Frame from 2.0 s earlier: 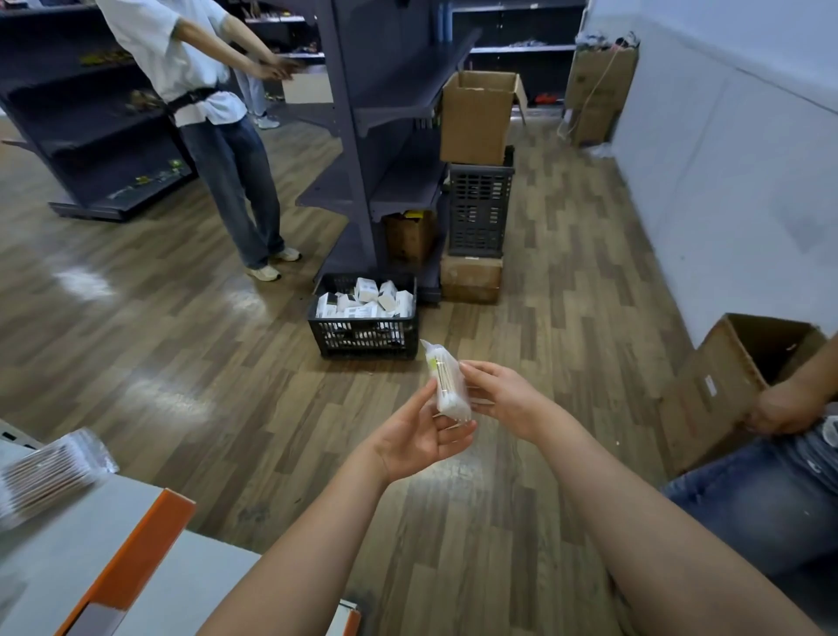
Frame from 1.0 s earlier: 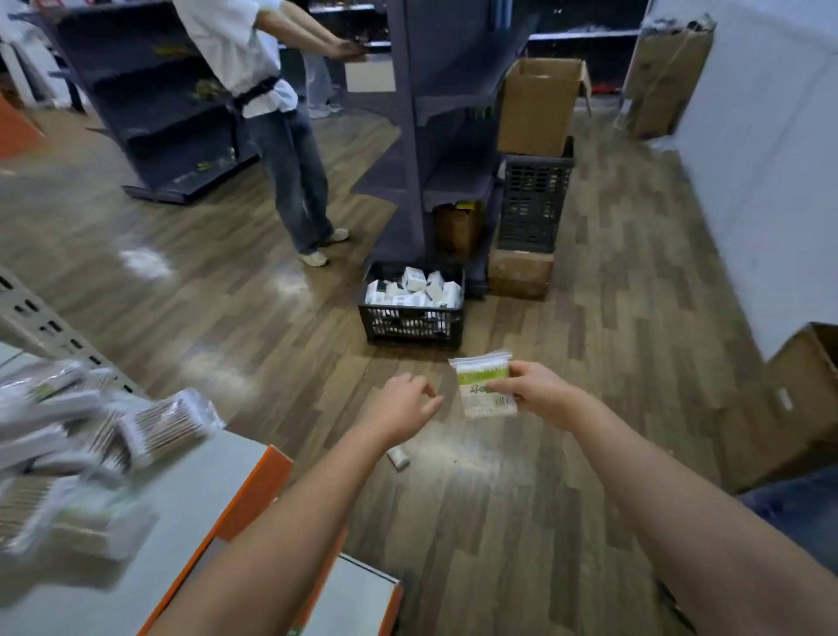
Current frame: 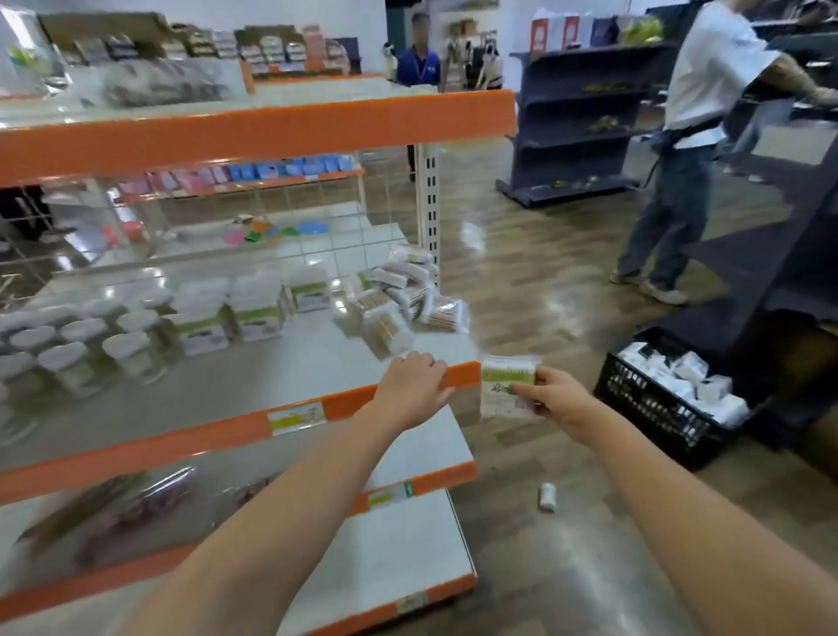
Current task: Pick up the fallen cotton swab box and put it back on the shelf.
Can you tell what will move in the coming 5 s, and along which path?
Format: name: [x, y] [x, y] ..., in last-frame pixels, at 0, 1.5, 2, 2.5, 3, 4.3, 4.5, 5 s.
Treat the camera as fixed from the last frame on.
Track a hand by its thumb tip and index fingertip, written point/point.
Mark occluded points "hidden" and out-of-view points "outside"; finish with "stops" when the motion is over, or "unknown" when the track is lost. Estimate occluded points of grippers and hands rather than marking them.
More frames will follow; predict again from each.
cotton swab bag with green label: [508, 388] [255, 383] [281, 315] [296, 303] [299, 299] stops
left hand: [453, 381]/[439, 370] [199, 383]/[199, 372] [257, 311]/[254, 293] [290, 305]/[288, 300] [295, 288]/[295, 283] [297, 278]/[295, 270] [300, 282]/[297, 271] [326, 277]/[325, 269]
right hand: [509, 389]/[506, 380] [273, 379]/[275, 370] [297, 323]/[290, 313] [312, 311]/[308, 306] [313, 309]/[324, 302] [339, 292]/[339, 288] [346, 285]/[343, 283] [374, 287]/[369, 290]

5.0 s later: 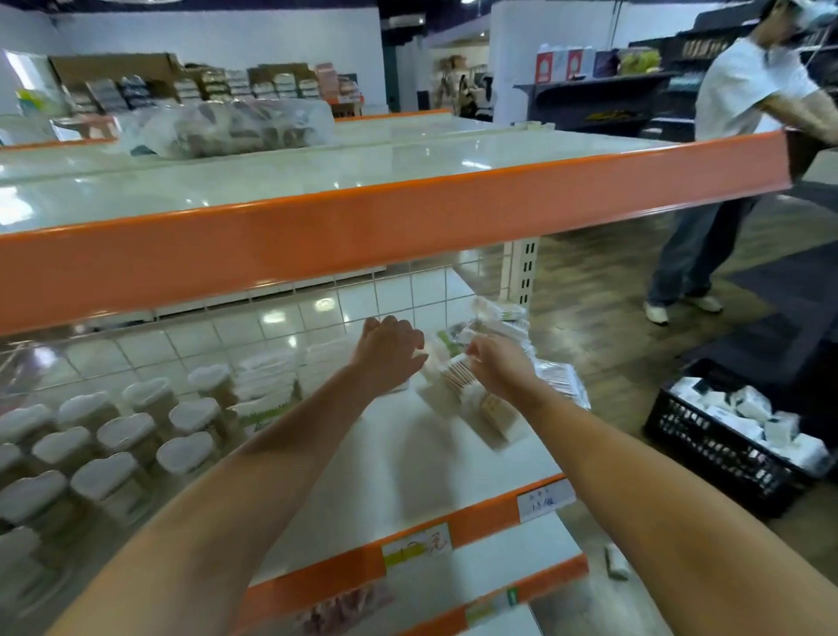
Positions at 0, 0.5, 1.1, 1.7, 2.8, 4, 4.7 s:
left hand: [429, 349]/[421, 337] [525, 371]/[514, 366] [754, 467]/[740, 436] outside [770, 415]/[754, 404] [656, 524]/[643, 513] [621, 553]/[601, 545]
right hand: [482, 358]/[472, 360] [590, 385]/[586, 377] [808, 490]/[813, 488] outside [819, 433]/[819, 434] [685, 534]/[682, 527] [655, 563]/[652, 554]

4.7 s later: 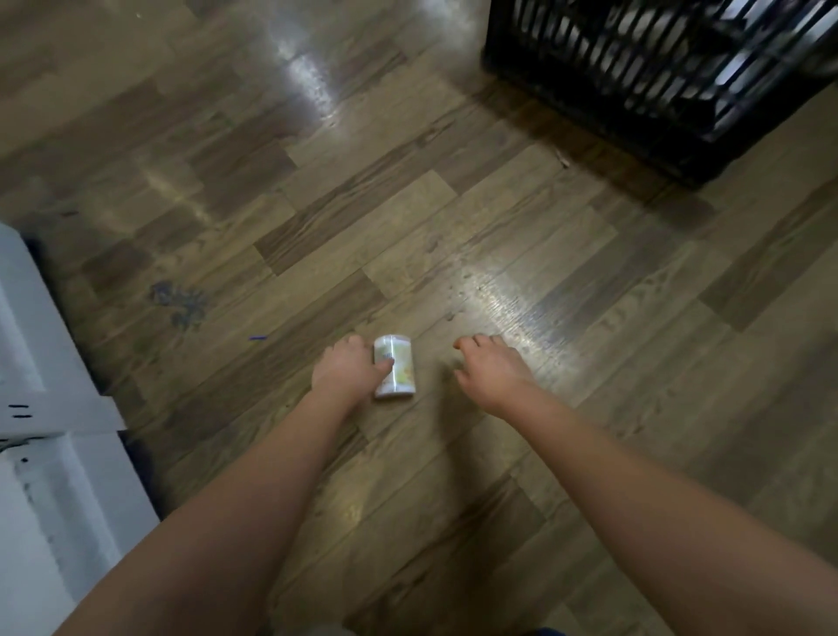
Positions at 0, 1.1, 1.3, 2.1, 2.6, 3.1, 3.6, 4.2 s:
heart-shaped cotton swab box: [394, 366] [401, 338] [410, 334] hidden hidden hidden hidden hidden
left hand: [391, 358]/[358, 348] [424, 331]/[384, 315] [447, 320]/[385, 302] unknown
right hand: [456, 364]/[457, 340] [514, 348]/[513, 317] [583, 353]/[573, 310] unknown

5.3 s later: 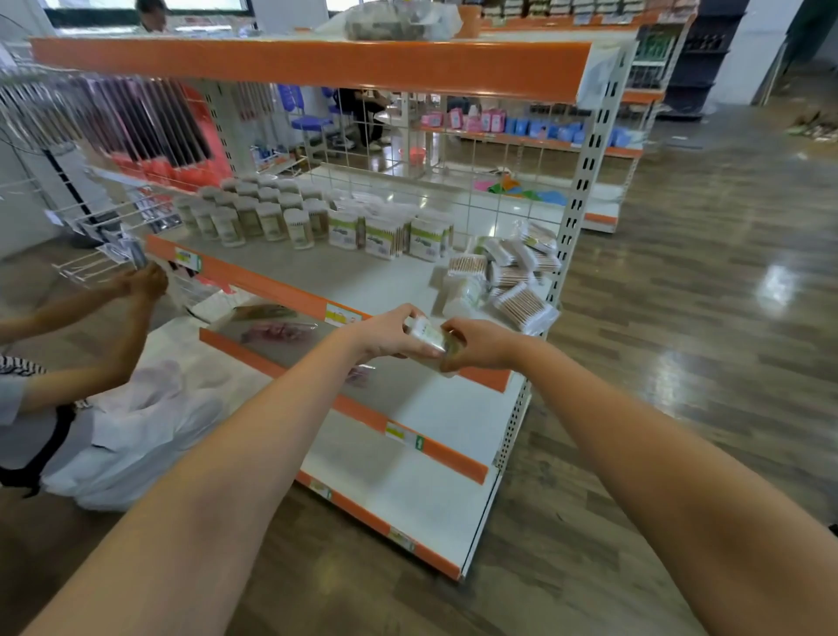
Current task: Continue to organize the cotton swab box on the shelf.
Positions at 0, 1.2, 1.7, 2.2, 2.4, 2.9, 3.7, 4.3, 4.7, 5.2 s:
heart-shaped cotton swab box: [433, 342] [376, 287] [314, 258] [288, 239] [283, 237] [278, 233] [258, 238] [253, 233] stops
left hand: [439, 353]/[429, 325] [325, 303]/[323, 289] [272, 276]/[271, 266] [270, 249]/[270, 241] [268, 246]/[269, 239] [263, 244]/[272, 224] [242, 231]/[254, 215] [236, 225]/[248, 208] [237, 225]/[246, 208] [247, 219]/[262, 202]
right hand: [438, 368]/[437, 337] [365, 313]/[386, 289] [300, 281]/[325, 260] [282, 261]/[291, 241] [279, 260]/[291, 235] [268, 253]/[293, 231] [247, 259]/[274, 248] [247, 250]/[272, 247] [246, 250]/[270, 246] [266, 255]/[288, 249]

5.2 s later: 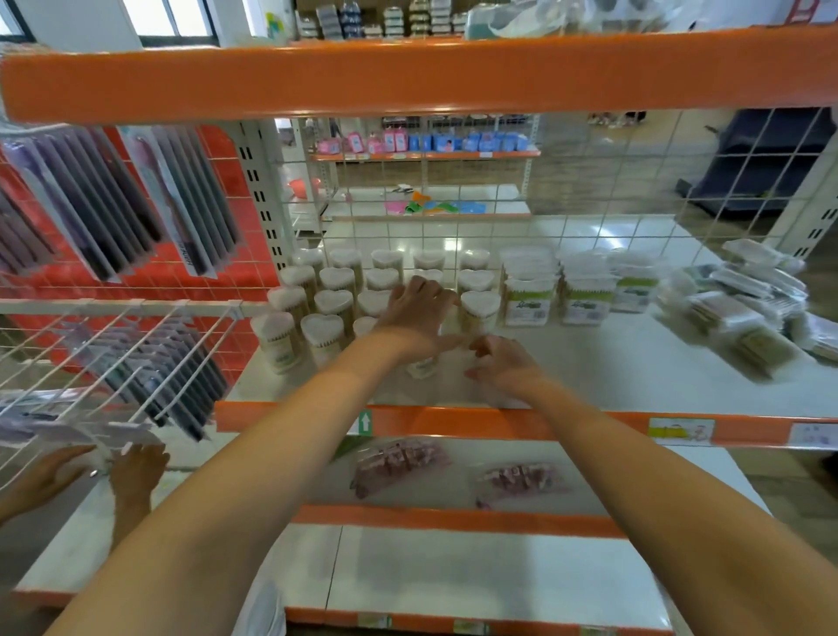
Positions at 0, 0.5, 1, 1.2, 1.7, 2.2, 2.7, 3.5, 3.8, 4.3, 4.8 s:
heart-shaped cotton swab box: [766, 351] [766, 351] [766, 351] [766, 351] [766, 351] [758, 342] [786, 330] [705, 322] [659, 325] [588, 329] [516, 335]
left hand: [467, 331]/[457, 297] [590, 343]/[589, 325] [698, 356]/[694, 338] [729, 356]/[723, 340] [742, 357]/[727, 350] [743, 353]/[731, 346] [746, 318]/[743, 314] [631, 335]/[623, 329] [599, 334]/[592, 327] [553, 310]/[550, 310] [532, 339]/[517, 310]
right hand: [460, 371]/[472, 350] [595, 365]/[599, 349] [719, 375]/[721, 357] [763, 368]/[766, 353] [779, 351]/[788, 338] [742, 356]/[751, 357] [762, 343]/[790, 319] [679, 339]/[691, 310] [632, 347]/[645, 317] [563, 353]/[580, 319] [491, 364]/[516, 328]

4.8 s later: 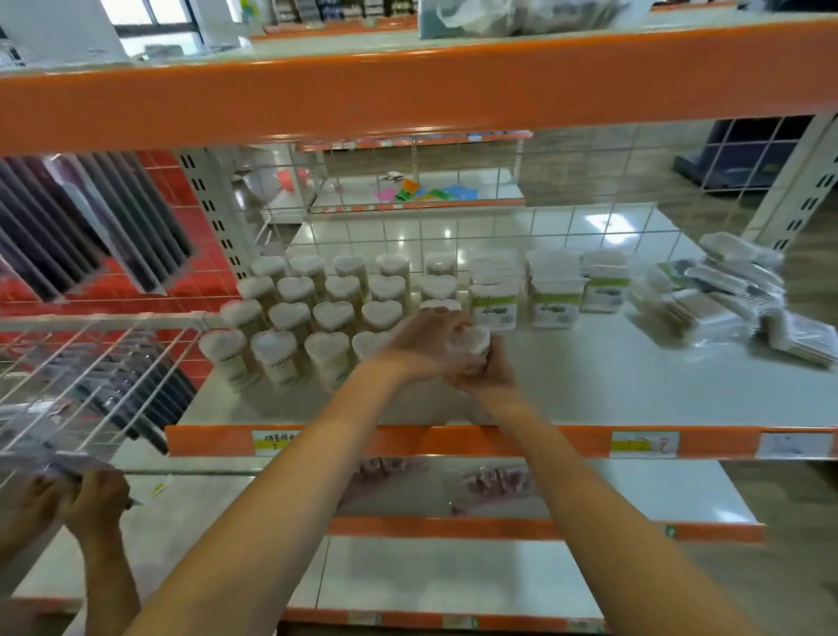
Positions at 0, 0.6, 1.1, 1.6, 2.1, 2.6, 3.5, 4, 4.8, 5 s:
heart-shaped cotton swab box: [470, 349] [444, 356] [441, 358] stops
clear bag of wooden cotton swabs: [703, 316] [703, 316] [703, 316] [703, 316] [703, 316] [703, 316] [696, 307] [696, 320] [716, 315] [726, 331]
left hand: [485, 355]/[473, 322] [454, 363]/[444, 323] [451, 364]/[436, 328] [450, 339]/[438, 314] [544, 318]/[537, 298] [650, 319]/[634, 301] [670, 344]/[657, 336] [670, 352]/[660, 346] [715, 328]/[707, 323] [705, 346]/[714, 328]
right hand: [448, 378]/[474, 339] [423, 388]/[450, 365] [428, 387]/[456, 361] [448, 389]/[465, 356] [554, 358]/[561, 339] [658, 349]/[660, 331] [700, 314]/[713, 304] [693, 340]/[725, 309] [733, 328]/[728, 320] [740, 321]/[748, 298]

